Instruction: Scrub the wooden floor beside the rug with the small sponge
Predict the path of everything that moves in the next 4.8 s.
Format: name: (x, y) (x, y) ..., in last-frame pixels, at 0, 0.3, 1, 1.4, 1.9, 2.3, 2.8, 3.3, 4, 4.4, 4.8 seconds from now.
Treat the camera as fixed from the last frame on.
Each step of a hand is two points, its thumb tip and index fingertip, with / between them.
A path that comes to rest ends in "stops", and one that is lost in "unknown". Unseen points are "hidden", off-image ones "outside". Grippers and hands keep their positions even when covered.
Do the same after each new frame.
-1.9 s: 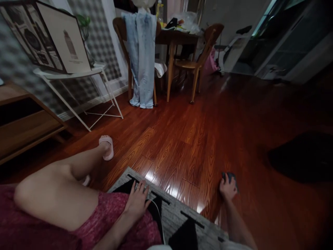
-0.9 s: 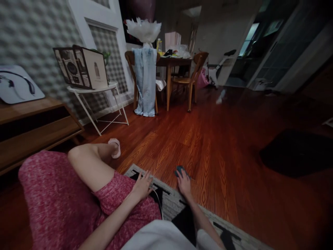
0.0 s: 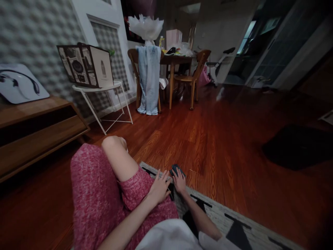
small dark teal sponge: (176, 170) (213, 180) (183, 172) (224, 185) (202, 175) (174, 167) (232, 195) (168, 167) (233, 197) (166, 166) (202, 168)
right hand: (173, 176)/(171, 170) (210, 184)/(209, 178) (179, 178)/(180, 171) (218, 187)/(218, 181) (194, 175)/(198, 170) (173, 174)/(170, 168) (222, 191)/(228, 186) (167, 174)/(164, 168) (222, 191)/(230, 187) (163, 173)/(162, 167) (200, 173)/(198, 168)

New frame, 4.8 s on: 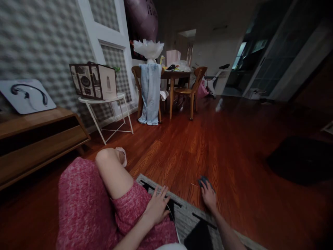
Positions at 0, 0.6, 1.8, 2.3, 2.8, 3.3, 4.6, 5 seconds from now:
small dark teal sponge: (204, 183) (197, 186) (202, 181) (193, 186) (238, 214) (177, 182) (177, 180) (243, 206)
right hand: (203, 188)/(200, 182) (190, 191)/(191, 183) (195, 183)/(198, 178) (194, 195)/(190, 188) (226, 209)/(233, 205) (176, 190)/(173, 183) (176, 188)/(174, 182) (235, 205)/(238, 200)

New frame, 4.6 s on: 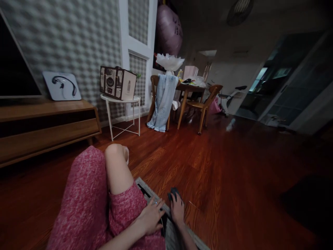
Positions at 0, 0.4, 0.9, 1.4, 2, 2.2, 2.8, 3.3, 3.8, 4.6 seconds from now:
small dark teal sponge: (174, 193) (244, 243) (195, 211) (190, 199) (228, 239) (185, 203) (209, 207) (225, 237) (170, 191) (230, 241)
right hand: (172, 201)/(171, 194) (235, 239)/(240, 234) (187, 214)/(191, 206) (187, 205)/(187, 198) (214, 232)/(220, 227) (177, 208)/(180, 201) (206, 212)/(205, 205) (213, 232)/(220, 227) (168, 198)/(167, 190) (218, 236)/(225, 230)

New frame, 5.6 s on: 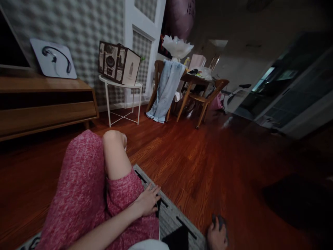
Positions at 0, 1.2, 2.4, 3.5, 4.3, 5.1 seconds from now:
small dark teal sponge: (220, 222) (238, 237) (175, 182) (174, 187) (222, 230) (218, 227)
left hand: (159, 211)/(162, 197) (159, 211)/(161, 198) (159, 212)/(161, 199) (158, 210)/(161, 197) (158, 211)/(162, 198) (168, 225)/(172, 211)
right hand: (212, 223)/(216, 216) (220, 225)/(221, 219) (176, 189)/(173, 183) (169, 193)/(170, 185) (211, 225)/(217, 221) (208, 226)/(213, 221)

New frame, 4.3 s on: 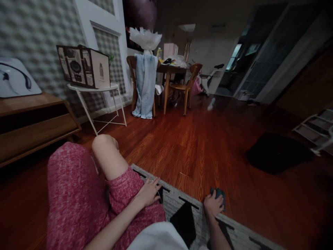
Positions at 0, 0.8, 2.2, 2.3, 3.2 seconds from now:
small dark teal sponge: (219, 196) (216, 195) (195, 182) (190, 180) (178, 177)
left hand: (160, 198)/(162, 186) (172, 207)/(174, 194) (168, 201)/(170, 189) (167, 200)/(168, 188) (164, 199)/(165, 186)
right hand: (210, 195)/(215, 190) (208, 197)/(211, 192) (189, 182)/(192, 177) (186, 182)/(187, 176) (173, 181)/(174, 174)

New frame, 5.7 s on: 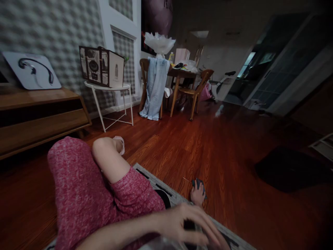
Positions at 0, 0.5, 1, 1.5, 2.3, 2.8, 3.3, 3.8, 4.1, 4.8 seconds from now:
small dark teal sponge: (199, 185) (170, 172) (216, 203) (166, 172) (187, 186) (210, 193) (183, 180) (195, 184) (235, 216) (173, 173)
left hand: outside (165, 197)/(168, 184) (165, 200)/(167, 186) (166, 200)/(167, 187) stops
right hand: (194, 187)/(195, 180) (167, 178)/(165, 171) (208, 201)/(215, 197) (163, 178)/(162, 171) (183, 190)/(184, 182) (206, 197)/(207, 191) (177, 182)/(180, 177) (192, 187)/(192, 182) (227, 211)/(234, 208) (173, 179)/(171, 172)

